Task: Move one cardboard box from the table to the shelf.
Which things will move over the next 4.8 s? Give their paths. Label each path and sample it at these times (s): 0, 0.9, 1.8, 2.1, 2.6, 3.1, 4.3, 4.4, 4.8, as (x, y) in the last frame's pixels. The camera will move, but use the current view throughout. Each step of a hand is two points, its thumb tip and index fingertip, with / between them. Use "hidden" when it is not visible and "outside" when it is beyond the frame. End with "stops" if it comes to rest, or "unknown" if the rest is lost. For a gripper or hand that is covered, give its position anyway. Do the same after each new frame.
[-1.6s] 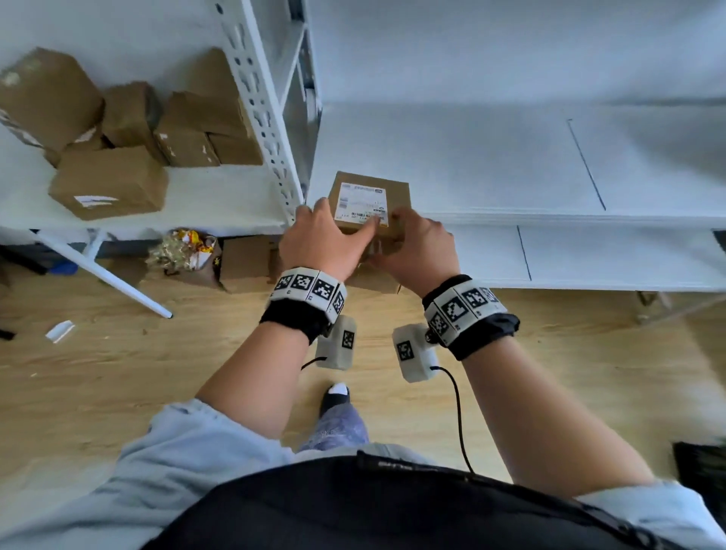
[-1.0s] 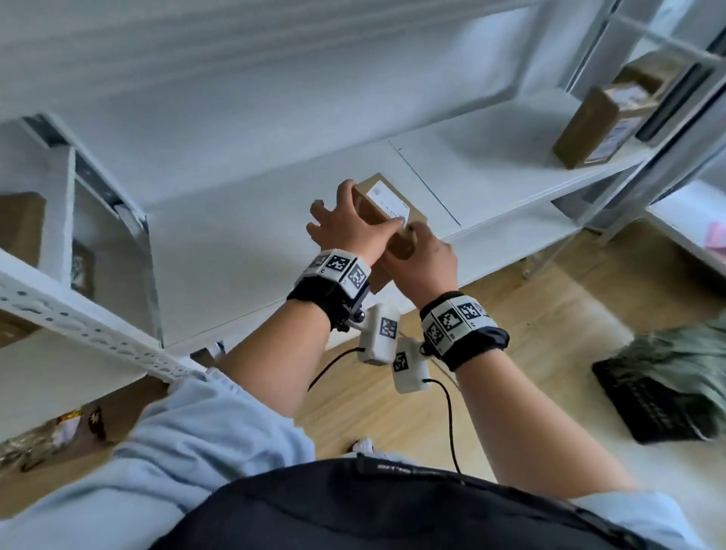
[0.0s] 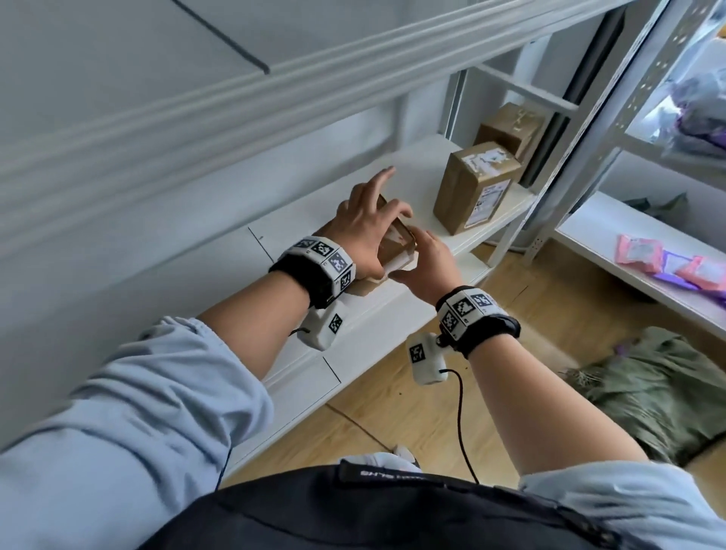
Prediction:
cardboard box with white label and torn tape: (386, 252) (429, 219) (418, 208) stops
left hand: (387, 274)/(404, 217) (457, 195)/(453, 173) (376, 257)/(364, 205) (286, 338)/(266, 278) (125, 524)/(90, 447) outside outside outside outside
right hand: (391, 275)/(403, 233) (463, 211)/(468, 175) (404, 252)/(408, 216) (315, 333)/(328, 284) (182, 508)/(174, 437) outside outside outside outside

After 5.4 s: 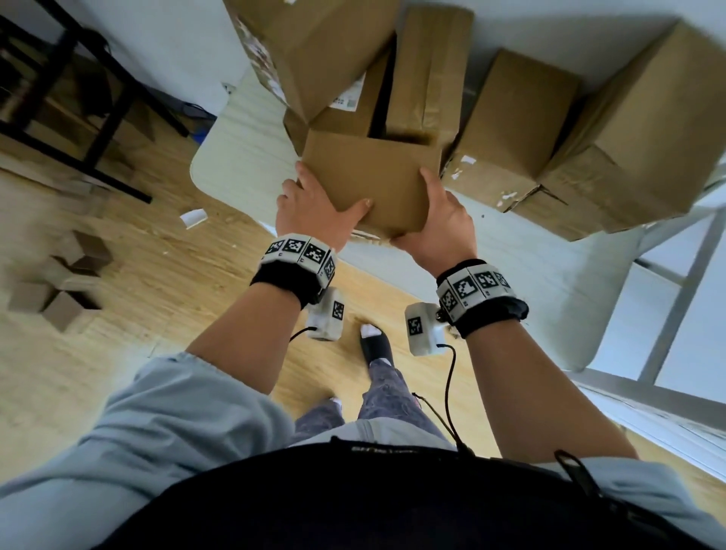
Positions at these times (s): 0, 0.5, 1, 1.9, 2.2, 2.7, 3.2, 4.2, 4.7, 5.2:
long cardboard box with torn white strip: (370, 185) (374, 238) (472, 437) outside outside outside outside outside stops
left hand: (368, 198)/(293, 163) (330, 265)/(271, 217) (423, 468)/(379, 386) outside outside outside outside outside outside outside
right hand: (393, 239)/(430, 172) (378, 316)/(442, 252) (525, 538)/(619, 512) outside outside outside outside outside outside outside

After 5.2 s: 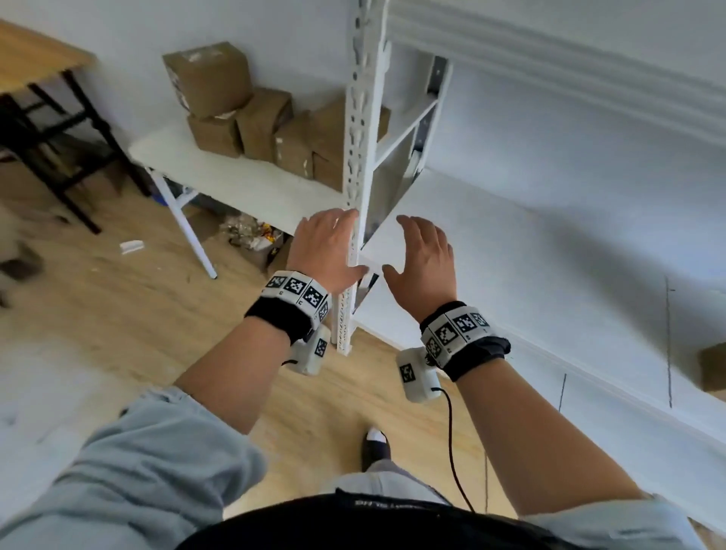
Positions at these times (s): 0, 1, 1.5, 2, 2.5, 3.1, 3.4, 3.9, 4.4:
large cardboard box with label residue: (209, 79) (209, 79) (209, 79) (220, 61) (219, 59) (258, 120) (284, 174) (411, 257) (565, 282)
left hand: (367, 268)/(352, 214) (203, 120)/(181, 86) (180, 74)/(161, 39) (200, 81)/(191, 51) (188, 78)/(191, 40) (202, 110)/(224, 94) (239, 147)/(255, 130) (364, 220)/(363, 241) (542, 264)/(540, 230)
right hand: (388, 271)/(401, 226) (224, 113)/(229, 83) (189, 72)/(198, 45) (212, 73)/(213, 59) (208, 25)/(259, 51) (236, 98)/(300, 115) (247, 146)/(323, 168) (390, 257)/(454, 323) (558, 310)/(623, 370)

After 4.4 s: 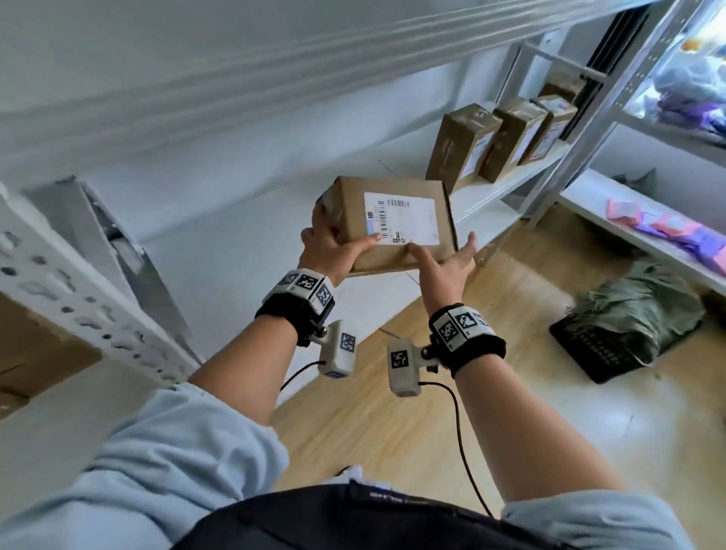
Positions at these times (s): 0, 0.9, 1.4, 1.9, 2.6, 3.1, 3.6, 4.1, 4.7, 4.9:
large cardboard box with label residue: (388, 223) (436, 161) (443, 166) stops
left hand: (384, 232)/(333, 208) (446, 164)/(432, 125) (470, 156)/(436, 136) (443, 171)/(408, 142) (271, 338)/(210, 325) (3, 548)/outside outside outside outside outside
right hand: (417, 246)/(469, 238) (469, 146)/(468, 136) (466, 141)/(464, 142) (463, 138)/(466, 125) (273, 301)/(262, 286) outside outside outside outside outside

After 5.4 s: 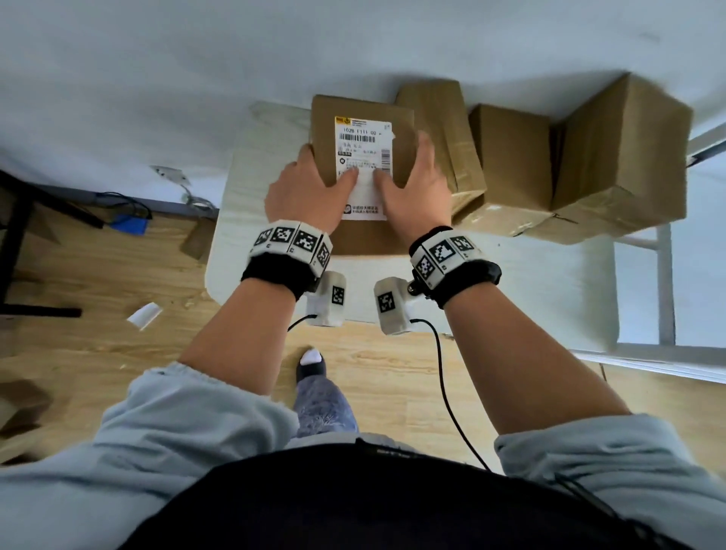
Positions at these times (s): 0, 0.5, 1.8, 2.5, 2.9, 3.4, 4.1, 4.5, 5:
cardboard box with yellow-marked label: (363, 170) (511, 319) outside outside outside outside outside stops
left hand: (354, 165)/(317, 156) (534, 346)/(466, 304) outside outside outside outside outside outside outside/(688, 403)
right hand: (382, 169)/(423, 133) (576, 345)/(618, 302) outside outside outside outside outside outside outside

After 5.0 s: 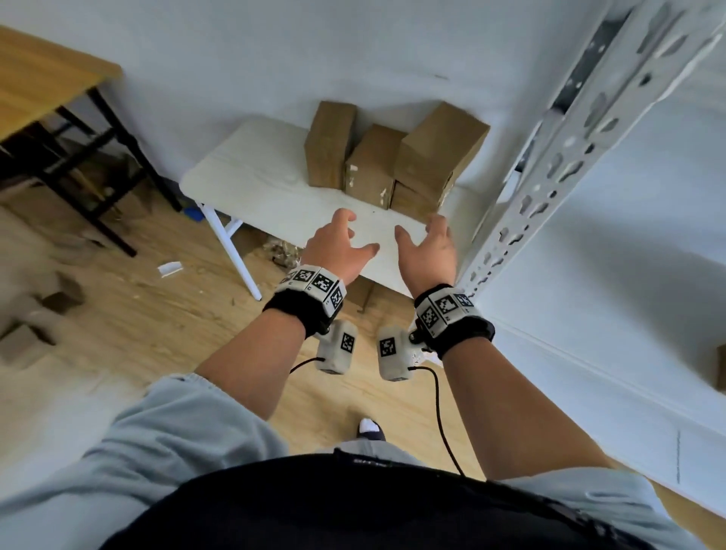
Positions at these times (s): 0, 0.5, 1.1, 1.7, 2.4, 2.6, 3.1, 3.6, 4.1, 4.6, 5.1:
plain brown cardboard box with label: (441, 150) (441, 150) (444, 132) (418, 138) (413, 338) (480, 379) (642, 350) outside outside outside outside
left hand: (378, 243)/(355, 219) (389, 179)/(369, 161) (423, 172)/(412, 144) (410, 145)/(399, 119) (418, 302)/(393, 278) (489, 372)/(474, 314) (650, 395)/(725, 347) outside/(704, 239) outside outside (683, 375)/(676, 296)
right hand: (401, 226)/(429, 217) (409, 167)/(437, 158) (434, 176)/(472, 158) (416, 151)/(464, 147) (471, 330)/(495, 338) (551, 387)/(582, 393) outside outside outside outside (711, 392)/outside

